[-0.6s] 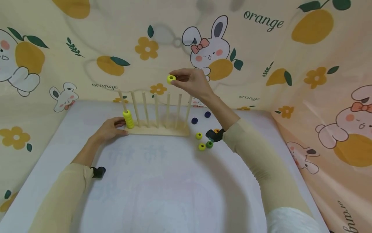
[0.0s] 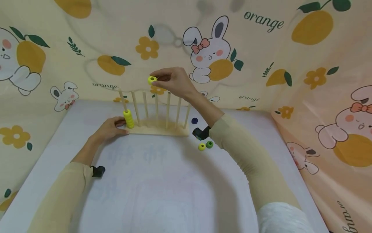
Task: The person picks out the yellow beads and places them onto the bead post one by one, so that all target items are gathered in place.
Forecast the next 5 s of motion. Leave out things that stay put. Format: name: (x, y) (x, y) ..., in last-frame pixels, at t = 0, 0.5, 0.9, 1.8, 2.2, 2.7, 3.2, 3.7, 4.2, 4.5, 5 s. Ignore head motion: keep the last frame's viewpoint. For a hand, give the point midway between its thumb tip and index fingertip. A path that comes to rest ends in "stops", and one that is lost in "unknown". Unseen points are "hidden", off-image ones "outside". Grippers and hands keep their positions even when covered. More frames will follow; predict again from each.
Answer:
yellow bead: (152, 80) (135, 82) (127, 84) (119, 90) (126, 110) stops
right hand: (155, 80) (139, 82) (131, 83) (123, 89) (125, 89) (135, 83) (154, 81) (176, 84) (190, 90) (194, 95) (201, 108)

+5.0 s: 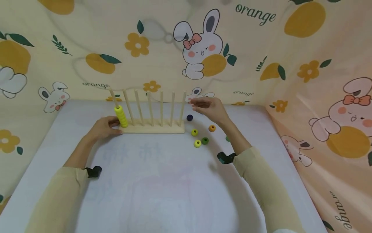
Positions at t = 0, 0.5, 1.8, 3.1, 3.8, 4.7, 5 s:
yellow bead: (195, 133) (195, 133) (193, 132) (192, 106) (187, 88) (159, 80) (149, 82)
right hand: (195, 106) (199, 119) (196, 132) (195, 106) (190, 88) (162, 81) (152, 81)

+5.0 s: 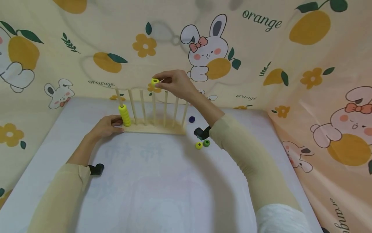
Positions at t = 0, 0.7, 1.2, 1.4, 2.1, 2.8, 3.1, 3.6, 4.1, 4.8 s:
yellow bead: (155, 82) (135, 81) (121, 83) (118, 84) (115, 87) (121, 104) stops
right hand: (157, 82) (137, 81) (125, 83) (121, 84) (120, 88) (125, 84) (134, 83) (145, 86) (166, 90) (191, 103)

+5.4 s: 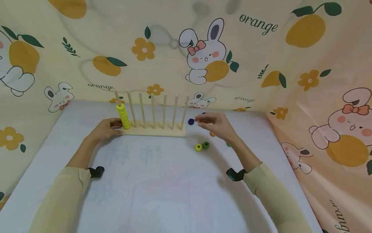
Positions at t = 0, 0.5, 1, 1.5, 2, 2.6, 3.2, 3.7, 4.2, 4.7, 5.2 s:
yellow bead: (198, 148) (198, 148) (198, 148) (197, 146) (197, 143) (200, 131) (198, 117) (193, 104) (185, 93) (169, 89) (153, 83)
right hand: (200, 122) (203, 136) (203, 145) (200, 146) (200, 143) (203, 131) (201, 117) (196, 103) (187, 94) (171, 91) (155, 85)

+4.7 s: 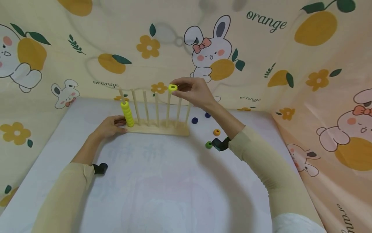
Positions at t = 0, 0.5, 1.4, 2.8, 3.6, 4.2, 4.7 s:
yellow bead: (173, 88) (157, 82) (128, 81) (123, 101) stops
left hand: (131, 124) (131, 124) (130, 125) (131, 124) (129, 122) (123, 116) (121, 122)
right hand: (175, 89) (160, 83) (131, 82) (124, 88) (140, 78) (168, 82) (192, 91)

